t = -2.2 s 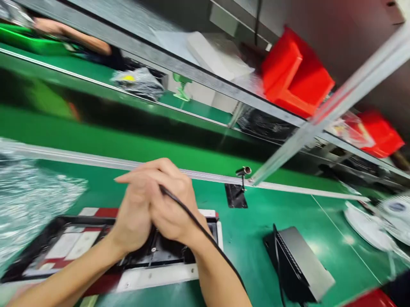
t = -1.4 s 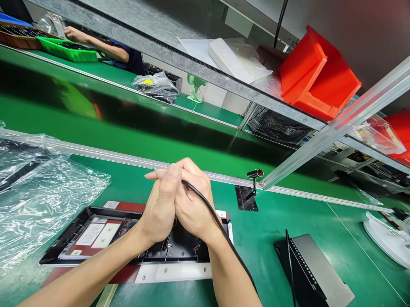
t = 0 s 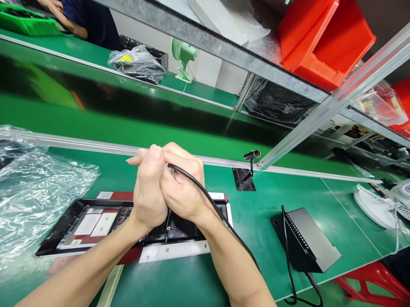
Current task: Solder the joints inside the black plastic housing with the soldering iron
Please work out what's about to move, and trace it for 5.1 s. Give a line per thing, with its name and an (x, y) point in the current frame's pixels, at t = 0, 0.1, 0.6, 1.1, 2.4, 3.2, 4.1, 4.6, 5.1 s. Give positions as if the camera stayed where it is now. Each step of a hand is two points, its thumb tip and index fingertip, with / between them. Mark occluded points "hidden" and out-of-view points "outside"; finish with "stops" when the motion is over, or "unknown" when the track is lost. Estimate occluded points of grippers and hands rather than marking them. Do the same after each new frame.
left hand: (158, 148)/(161, 176) (158, 148)/(159, 176) (162, 145)/(164, 176) (164, 148)/(170, 176) unknown
right hand: (142, 159)/(122, 172) (144, 159)/(122, 171) (138, 154)/(131, 170) (137, 154)/(136, 173) (148, 158)/(135, 170) (150, 157)/(135, 171) (150, 156)/(136, 172) (145, 155)/(135, 175) (140, 152)/(133, 173)

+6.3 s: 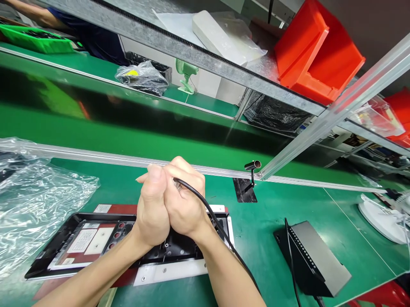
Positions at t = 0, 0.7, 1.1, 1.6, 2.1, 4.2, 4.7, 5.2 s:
soldering iron with yellowish handle and black cord: (176, 183) (176, 184) (175, 183) (172, 184) (173, 183) (166, 186) (170, 185) (176, 185)
right hand: (149, 167)/(147, 195) (149, 167)/(151, 198) (150, 169)/(150, 197) (147, 169)/(145, 195) (147, 168)/(143, 195) (145, 176)/(135, 181) unknown

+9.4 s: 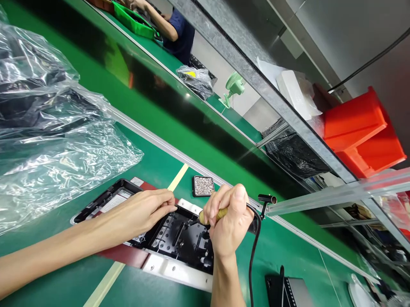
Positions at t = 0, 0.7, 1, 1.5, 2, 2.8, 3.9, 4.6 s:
left hand: (177, 202)/(165, 215) (171, 226)/(162, 233) (170, 225)/(160, 233) (170, 225)/(159, 232) stops
right hand: (230, 181)/(219, 214) (237, 183)/(223, 220) (236, 184)/(224, 220) (241, 185)/(225, 220) (239, 185)/(225, 221) (239, 185)/(224, 221) (243, 189)/(223, 223) (240, 189)/(222, 223)

